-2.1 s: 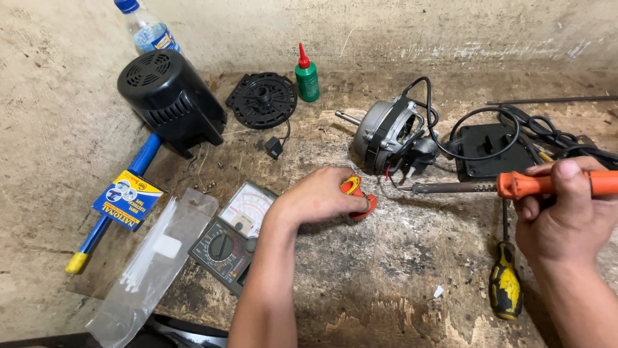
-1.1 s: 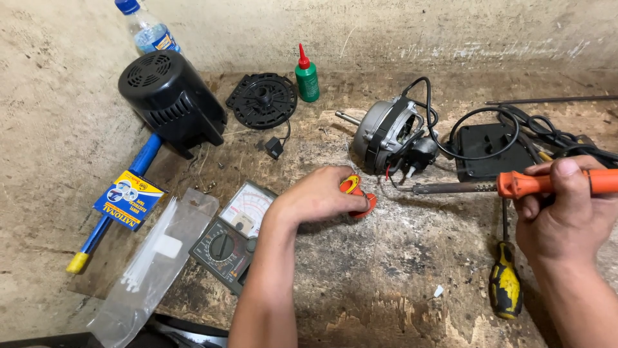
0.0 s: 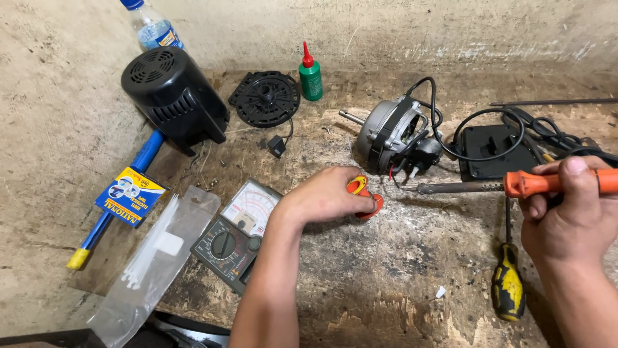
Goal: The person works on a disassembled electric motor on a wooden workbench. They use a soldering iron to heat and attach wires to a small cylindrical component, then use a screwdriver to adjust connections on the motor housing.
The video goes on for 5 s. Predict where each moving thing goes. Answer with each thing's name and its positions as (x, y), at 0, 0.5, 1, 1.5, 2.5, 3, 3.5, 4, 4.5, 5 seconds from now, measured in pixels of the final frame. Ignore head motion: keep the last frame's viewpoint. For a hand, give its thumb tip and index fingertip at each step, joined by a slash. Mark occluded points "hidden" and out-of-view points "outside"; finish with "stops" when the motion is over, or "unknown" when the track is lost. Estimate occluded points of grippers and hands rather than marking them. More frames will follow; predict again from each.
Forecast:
left hand: (377, 207)/(360, 170) (379, 208)/(364, 173) (380, 209)/(369, 178) (381, 207)/(364, 171) (380, 209)/(371, 179) (378, 208)/(364, 173) (379, 207)/(364, 173) (379, 207)/(364, 173) (378, 207)/(370, 190) (380, 206)/(370, 190)
right hand: (573, 164)/(566, 174) (574, 163)/(565, 178) (585, 163)/(575, 175) (571, 163)/(563, 174) (574, 163)/(559, 177) (570, 163)/(558, 178) stops

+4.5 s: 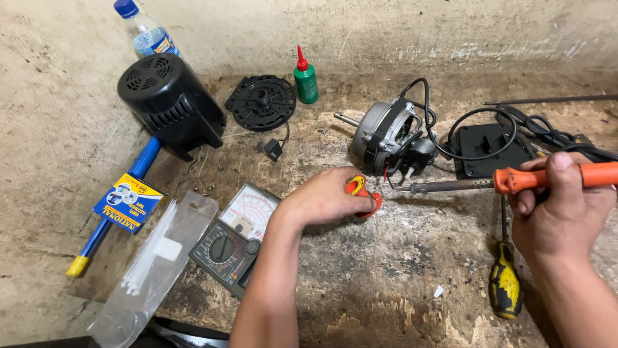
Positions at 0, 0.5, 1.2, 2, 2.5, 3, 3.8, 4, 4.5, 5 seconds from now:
orange-handled soldering iron: (511, 181) (512, 181) (518, 183) (532, 169) (508, 180) (502, 183) stops
yellow and orange solder spool: (362, 195) (365, 195) (361, 195) (322, 154) (344, 169) (359, 177) stops
left hand: (373, 208)/(365, 192) (375, 207)/(365, 191) (372, 205)/(355, 171) (339, 160)/(310, 156) (354, 185)/(346, 169) (363, 194)/(356, 183) (364, 195)/(356, 166) (365, 196)/(354, 160) (362, 196)/(358, 176) (363, 197)/(354, 183)
right hand: (558, 157)/(547, 174) (560, 157)/(547, 172) (567, 157)/(555, 174) (576, 164)/(554, 165) (553, 174)/(533, 173) (540, 173)/(528, 178) stops

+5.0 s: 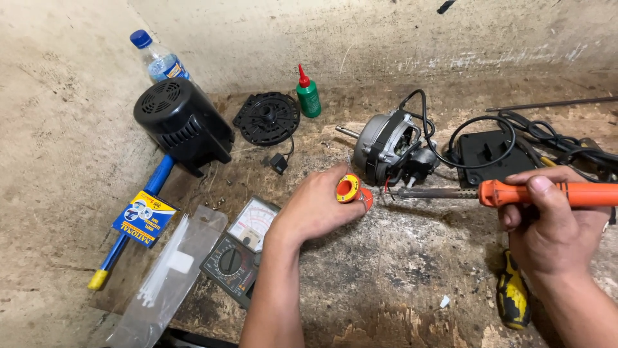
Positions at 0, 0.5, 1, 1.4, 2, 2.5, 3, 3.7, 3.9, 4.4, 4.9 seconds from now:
orange-handled soldering iron: (496, 193) (496, 193) (496, 193) (497, 193) (527, 187) hidden outside hidden hidden hidden hidden
yellow and orange solder spool: (353, 191) (354, 191) (355, 191) (351, 188) (333, 188) stops
yellow-handled pliers: (545, 159) (545, 159) (545, 159) (545, 159) (545, 159) (545, 159) (545, 159) (545, 159) (545, 159) (543, 171) (591, 131)
left hand: (361, 208)/(353, 194) (362, 207)/(355, 188) (363, 207)/(355, 181) (360, 204)/(351, 191) (358, 191)/(326, 191) (333, 160)/(315, 171) (330, 162)/(313, 184) (312, 171)/(320, 157) (326, 179)/(343, 165) (369, 191)/(370, 188) (381, 194)/(388, 185)
right hand: (534, 181)/(520, 186) (535, 179)/(522, 187) (535, 178)/(520, 187) (534, 178)/(521, 185) (584, 173)/(556, 175) unknown

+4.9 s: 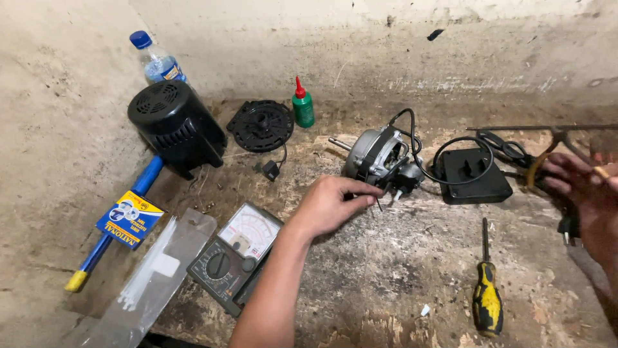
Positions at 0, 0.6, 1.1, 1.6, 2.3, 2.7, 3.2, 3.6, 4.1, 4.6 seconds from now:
yellow-handled pliers: (562, 155) (558, 184) (453, 199) (445, 210) (424, 211) (432, 210) (421, 211) (418, 211) (415, 209) (431, 200)
right hand: (603, 177)/(584, 178) (590, 192)/(571, 195) (446, 214)/(443, 207) (446, 219)/(447, 204) (427, 226)/(423, 207) (429, 224)/(445, 228) (421, 222)/(439, 227) (419, 223)/(438, 229) (417, 223)/(434, 229) (427, 213)/(446, 224)

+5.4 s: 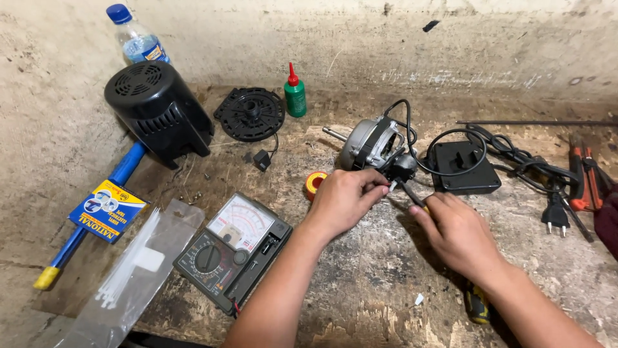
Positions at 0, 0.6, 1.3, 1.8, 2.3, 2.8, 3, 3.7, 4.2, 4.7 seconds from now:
yellow-handled pliers: (418, 201) (412, 200) (410, 203) (487, 177) (548, 161) hidden hidden hidden (526, 181) (526, 181)
small black capacitor with wires: (262, 159) (262, 159) (262, 159) (262, 159) (262, 159) (262, 159) (280, 161) (373, 169) (416, 218) (426, 205)
left hand: (381, 195)/(385, 191) (381, 198)/(385, 193) (383, 198)/(386, 192) (380, 199)/(384, 189) (381, 200)/(385, 191) (352, 160)/(354, 152) (286, 156)/(267, 130) (386, 160)/(379, 154) (441, 220)/(426, 219) (431, 201)/(433, 188)
right hand: (415, 215)/(430, 223) (413, 217)/(428, 224) (411, 220)/(426, 228) (476, 179)/(479, 200) (527, 160)/(529, 169) unknown

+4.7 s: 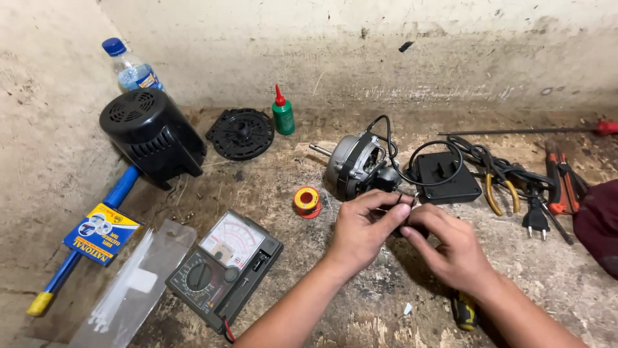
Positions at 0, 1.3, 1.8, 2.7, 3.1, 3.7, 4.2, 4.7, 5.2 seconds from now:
small black capacitor with wires: (402, 215) (386, 221) (386, 223) (384, 225) (388, 226) (381, 225) (383, 229) hidden hidden
left hand: (406, 211)/(409, 198) (412, 226)/(414, 220) (410, 233)/(409, 230) (409, 232)/(409, 232) (411, 234)/(410, 236) (406, 235)/(406, 238) (409, 237)/(408, 241) (392, 216)/(407, 226) (406, 228)/(407, 238)
right hand: (404, 234)/(402, 221) (421, 227)/(419, 211) (431, 220)/(426, 215) (434, 226)/(428, 218) (424, 230)/(426, 242) (428, 229)/(427, 239) (419, 236)/(423, 235) (447, 223)/(444, 213) (418, 232)/(420, 225)

